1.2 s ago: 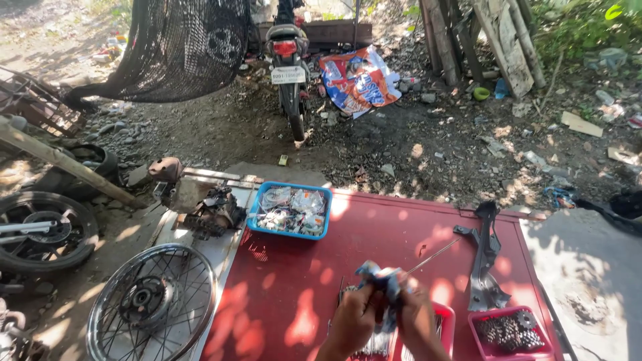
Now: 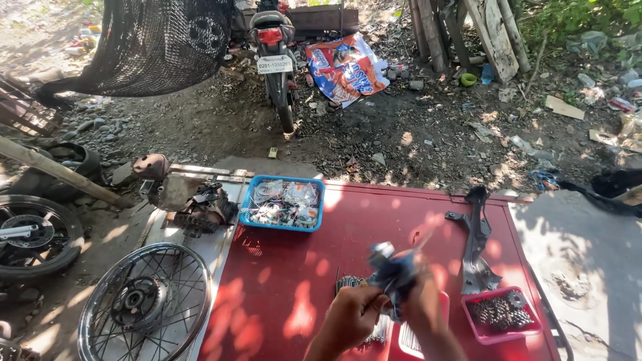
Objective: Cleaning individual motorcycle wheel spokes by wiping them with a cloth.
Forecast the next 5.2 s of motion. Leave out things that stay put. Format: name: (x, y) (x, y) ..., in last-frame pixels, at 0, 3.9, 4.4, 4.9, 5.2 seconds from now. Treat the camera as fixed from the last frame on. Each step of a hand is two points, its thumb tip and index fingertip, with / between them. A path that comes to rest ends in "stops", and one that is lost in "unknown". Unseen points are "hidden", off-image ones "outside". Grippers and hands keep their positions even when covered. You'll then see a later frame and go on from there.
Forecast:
blue patterned cloth: (394, 275) (402, 266) (421, 260) (409, 264) (406, 265)
metal wheel spoke: (399, 269) (405, 260) (401, 274) (409, 262) (411, 260)
right hand: (418, 257)/(399, 257) (414, 257)/(408, 246) (438, 246)/(427, 240) (429, 252)/(418, 245) (423, 253)/(411, 247)

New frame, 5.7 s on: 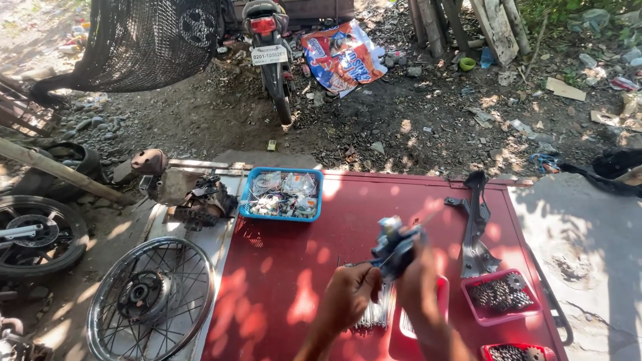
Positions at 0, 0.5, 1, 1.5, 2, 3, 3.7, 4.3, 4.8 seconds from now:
blue patterned cloth: (395, 251) (384, 262) (386, 261) (384, 269) (387, 269) (399, 272) (385, 276) (393, 271) (387, 284)
metal wheel spoke: (399, 249) (404, 245) (405, 243) (402, 255) (398, 256) (402, 262) (389, 266) (389, 276) (392, 260)
left hand: (376, 273)/(377, 292) (363, 270)/(354, 290) (367, 267)/(357, 286) (377, 281)/(381, 282) (379, 283)/(383, 285) (373, 283)/(379, 291) (372, 280)/(374, 298) (383, 288)/(386, 294) (379, 286)/(381, 296)
right hand: (410, 239)/(399, 233) (408, 247)/(396, 243) (401, 256)/(394, 245) (402, 262)/(390, 258) (404, 261)/(395, 258) (407, 272)/(408, 254) (396, 270)/(388, 265) (409, 262)/(396, 257) (402, 270)/(394, 266)

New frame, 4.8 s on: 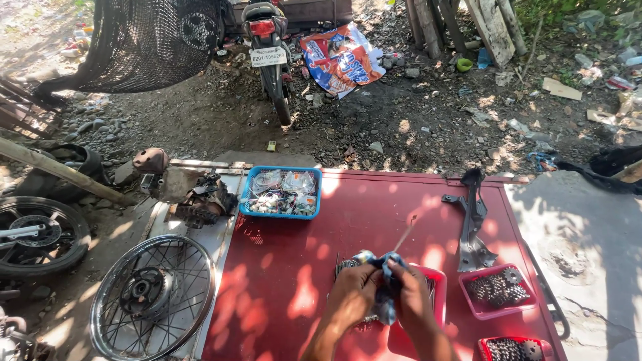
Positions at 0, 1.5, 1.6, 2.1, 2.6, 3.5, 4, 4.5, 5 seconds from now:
blue patterned cloth: (384, 279) (369, 276) (367, 278) (376, 277) (391, 273) (415, 256) (388, 264) (380, 264) (373, 267)
metal wheel spoke: (389, 255) (359, 272) (358, 274) (362, 277) (380, 269) (422, 258) (411, 244) (401, 241) (395, 225)
left hand: (377, 280)/(379, 290) (340, 285)/(341, 281) (342, 287)/(341, 280) (350, 287)/(351, 284) (363, 276)/(364, 282) (389, 276)/(389, 286) (386, 281)/(390, 280) (375, 271)/(376, 276) (381, 273)/(378, 273)
right hand: (399, 265)/(391, 261) (377, 265)/(381, 261) (374, 269)/(382, 261) (381, 271)/(385, 261) (401, 260)/(403, 258) (448, 241)/(433, 241) (419, 248)/(399, 249) (403, 246)/(386, 245) (388, 247)/(370, 249)

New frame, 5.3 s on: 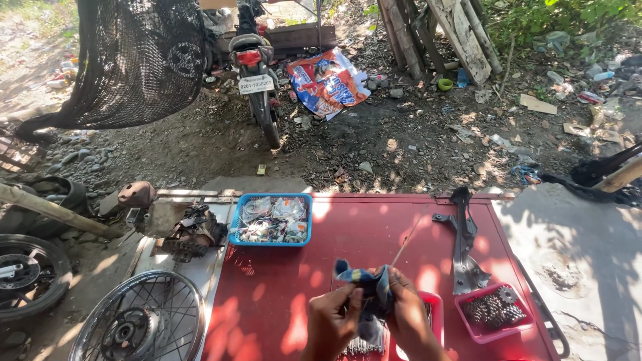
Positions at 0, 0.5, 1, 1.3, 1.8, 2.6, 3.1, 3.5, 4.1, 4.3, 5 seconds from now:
blue patterned cloth: (369, 291) (388, 334) (388, 303) (381, 309) (376, 298) (382, 325) (377, 310) (361, 296) (386, 304) (384, 307) (421, 321)
metal wheel spoke: (393, 263) (339, 266) (346, 294) (347, 291) (354, 298) (365, 295) (357, 293) hidden hidden hidden (399, 304)
left hand: (364, 295)/(362, 298) (378, 296)/(379, 289) (377, 291)/(376, 300) (369, 290)/(373, 290) (360, 303)/(357, 297) (361, 291)/(354, 302) (361, 298)/(357, 298) (368, 301)/(376, 306) (386, 316)/(388, 314) (384, 321)/(382, 324) (402, 315)/(402, 317)
right hand: (390, 270)/(372, 275) (371, 302)/(375, 318) (390, 284)/(392, 301) (395, 275)/(389, 294) (376, 285)/(382, 298) (392, 289)/(390, 308) (403, 276)/(386, 268) (382, 287)/(359, 281) (414, 284)/(397, 289) (411, 288)/(394, 295) (441, 295)/(431, 280)

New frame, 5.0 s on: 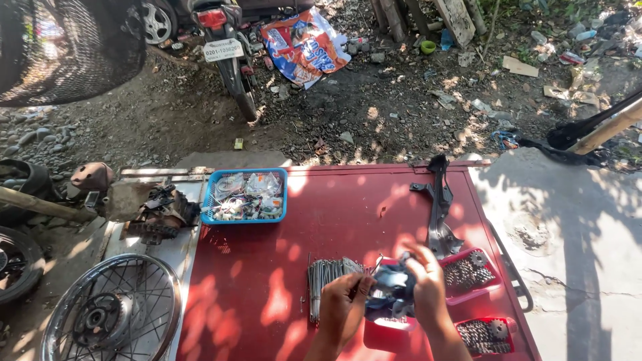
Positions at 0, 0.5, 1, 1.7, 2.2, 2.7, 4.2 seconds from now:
blue patterned cloth: (391, 287) (410, 315) (407, 329) (424, 337) (392, 349) outside (348, 321)
metal wheel spoke: (369, 273) (393, 275) (385, 291) (361, 321) hidden hidden hidden
left hand: (371, 282)/(372, 285) (397, 272)/(403, 276) (395, 298)/(398, 295) (372, 332)/(376, 331) (368, 354)/(368, 353) outside/(340, 358) (337, 319)/(342, 310)
right hand: (411, 262)/(402, 249) (404, 293)/(395, 288) (398, 308)/(398, 309) (391, 338)/(392, 334) (373, 328)/(374, 334) outside (343, 337)/(341, 333)

